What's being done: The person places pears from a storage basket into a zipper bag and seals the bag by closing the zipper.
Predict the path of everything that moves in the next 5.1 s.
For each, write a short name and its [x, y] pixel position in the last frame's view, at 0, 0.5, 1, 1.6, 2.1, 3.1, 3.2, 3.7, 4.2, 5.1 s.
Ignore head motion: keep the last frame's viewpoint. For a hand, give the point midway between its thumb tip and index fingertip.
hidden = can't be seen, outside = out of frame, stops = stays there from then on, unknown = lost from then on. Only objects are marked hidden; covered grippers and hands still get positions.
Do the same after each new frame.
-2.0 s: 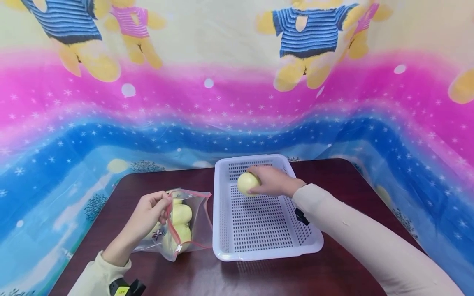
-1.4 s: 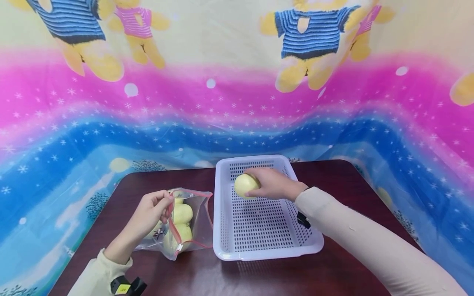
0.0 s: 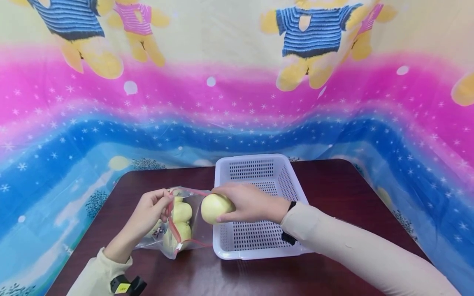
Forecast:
pale yellow pear: [216, 209] [204, 217] [195, 219] [191, 216] [191, 215] [189, 211] [189, 211] [186, 215] [187, 217] [192, 218]
right hand: [215, 208] [201, 217] [194, 221] [191, 213] [192, 214] [188, 210] [187, 210] [176, 216] [177, 216] [186, 216]

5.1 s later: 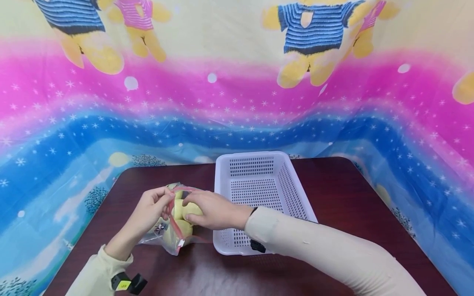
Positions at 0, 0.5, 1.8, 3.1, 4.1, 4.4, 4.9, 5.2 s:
pale yellow pear: [193, 214] [195, 217] [195, 217] [172, 215] [179, 204] [180, 203] [178, 196] [164, 195]
clear bag with red zipper, containing pears: [175, 219] [177, 218] [173, 219] [161, 218] [170, 206] [170, 205] [172, 197] [166, 196]
left hand: [175, 201] [176, 200] [165, 200] [147, 196] [140, 229] [133, 224] [125, 212] [106, 187]
right hand: [187, 212] [193, 205] [204, 204] [194, 187] [198, 166] [199, 164] [205, 157] [207, 153]

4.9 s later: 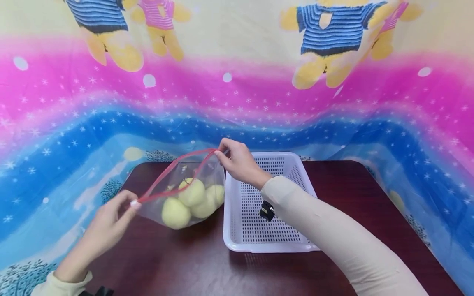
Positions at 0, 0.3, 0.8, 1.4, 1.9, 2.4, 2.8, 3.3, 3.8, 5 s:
pale yellow pear: [192, 192] [179, 190] [181, 189] [183, 189] [184, 188] [186, 188] [187, 190] [185, 197] [192, 198] [188, 199]
clear bag with red zipper, containing pears: [185, 192] [180, 191] [182, 192] [183, 191] [184, 191] [184, 191] [184, 192] [184, 197] [185, 199] [182, 202]
left hand: [141, 204] [125, 179] [131, 170] [128, 171] [129, 169] [134, 169] [136, 169] [149, 173] [154, 175] [138, 173]
right hand: [218, 155] [221, 150] [226, 156] [227, 157] [227, 156] [215, 154] [183, 164] [156, 175] [160, 181] [180, 176]

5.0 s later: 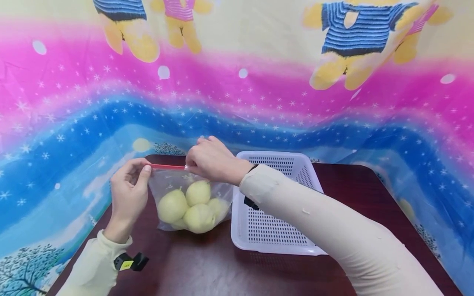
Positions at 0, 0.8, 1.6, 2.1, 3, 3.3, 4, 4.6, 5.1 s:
pale yellow pear: [199, 194] [190, 193] [185, 193] [187, 192] [191, 191] [192, 191] [195, 202] stops
clear bag with red zipper, containing pears: [193, 197] [185, 197] [181, 196] [181, 195] [182, 194] [183, 193] [182, 206] [185, 199] [188, 197]
left hand: [151, 165] [132, 164] [121, 164] [121, 163] [127, 158] [127, 158] [125, 164] [136, 155] [152, 156]
right hand: [192, 171] [202, 169] [224, 167] [231, 167] [231, 166] [232, 166] [237, 177] [233, 167] [234, 165]

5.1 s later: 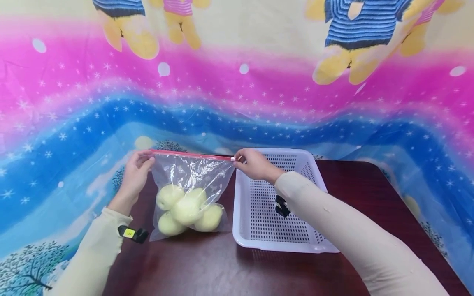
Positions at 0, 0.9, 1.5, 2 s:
pale yellow pear: [196, 198] [202, 186] stops
left hand: [153, 154] [166, 159] [195, 188] [203, 187]
right hand: [235, 163] [237, 161] [239, 168] [248, 166]

